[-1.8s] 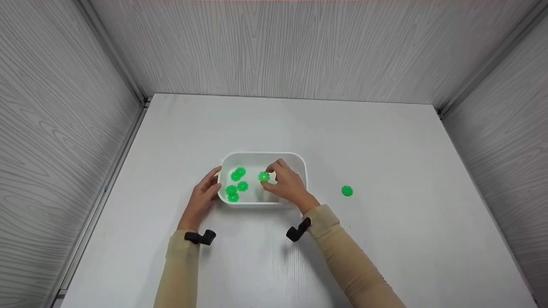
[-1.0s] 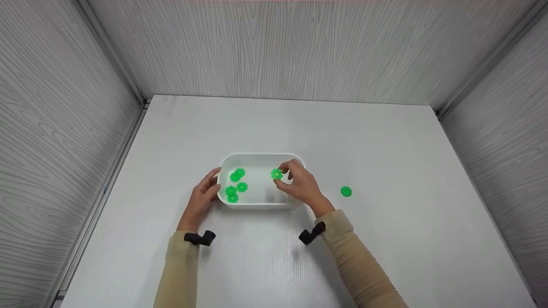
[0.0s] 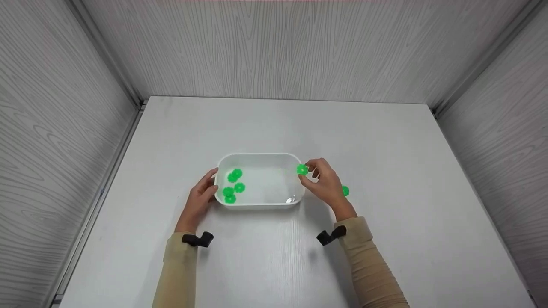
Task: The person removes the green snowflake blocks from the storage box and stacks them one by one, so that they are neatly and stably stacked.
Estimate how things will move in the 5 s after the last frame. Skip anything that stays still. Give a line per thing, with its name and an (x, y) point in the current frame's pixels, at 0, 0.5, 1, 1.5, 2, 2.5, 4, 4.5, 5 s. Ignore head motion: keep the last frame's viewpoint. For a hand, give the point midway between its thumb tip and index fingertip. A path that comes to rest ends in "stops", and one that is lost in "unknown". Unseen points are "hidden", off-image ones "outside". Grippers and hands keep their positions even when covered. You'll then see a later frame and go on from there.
green snowflake block: (302, 169) (314, 170) (328, 173) (341, 181) (346, 188) stops
right hand: (300, 167) (311, 168) (325, 171) (338, 178) (342, 186) (341, 186) (341, 184) (339, 179) (324, 175)

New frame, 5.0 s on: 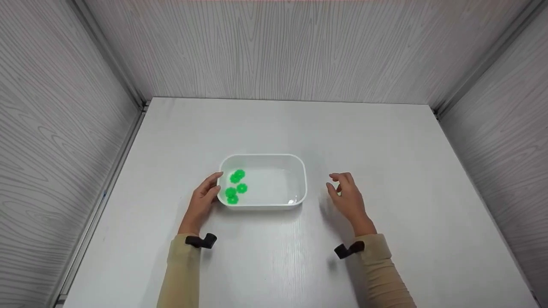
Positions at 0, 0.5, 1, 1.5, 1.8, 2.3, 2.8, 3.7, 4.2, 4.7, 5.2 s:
right hand: (325, 176) (307, 173) (287, 173) (268, 176) (261, 178) (249, 177) (243, 177) (237, 183) stops

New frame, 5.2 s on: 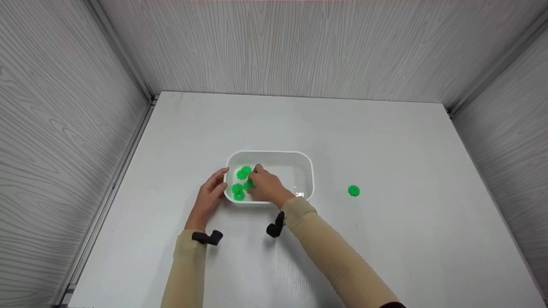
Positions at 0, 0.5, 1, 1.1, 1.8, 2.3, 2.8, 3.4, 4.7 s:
green snowflake block: (248, 185) (248, 182) (251, 178) (252, 178) (259, 180) (265, 182) (277, 181) (293, 177) (336, 183)
right hand: (244, 182) (245, 178) (247, 175) (248, 176) (255, 177) (262, 179) (274, 178) (290, 175) (332, 180)

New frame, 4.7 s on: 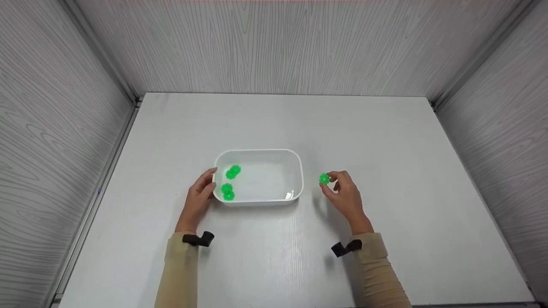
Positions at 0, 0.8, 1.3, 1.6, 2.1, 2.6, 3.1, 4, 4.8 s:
green snowflake block: (325, 179) (347, 184) stops
right hand: (320, 176) (343, 182) (341, 182) (340, 181) (340, 181) (339, 180) (339, 180) (322, 179) (301, 173)

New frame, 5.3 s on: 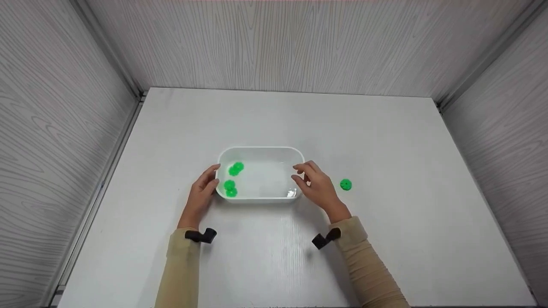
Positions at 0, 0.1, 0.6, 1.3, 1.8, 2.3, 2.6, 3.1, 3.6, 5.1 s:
right hand: (290, 169) (287, 169) (269, 173) (248, 173) (240, 173) (234, 171) (228, 173) (225, 175) (225, 180) (227, 182)

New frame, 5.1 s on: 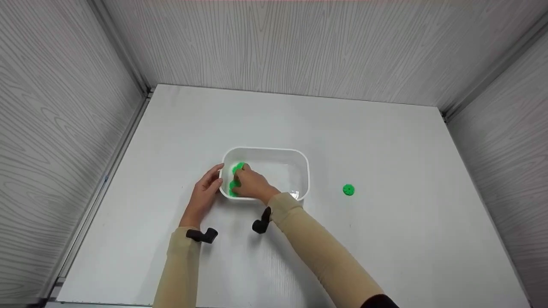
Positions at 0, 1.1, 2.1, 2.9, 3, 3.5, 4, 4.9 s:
green snowflake block: (234, 184) (242, 175) (255, 174) (273, 174) (277, 173) (291, 172) (309, 178) (340, 185)
right hand: (230, 181) (238, 172) (251, 172) (269, 171) (271, 171) (287, 168) (304, 174) (333, 180)

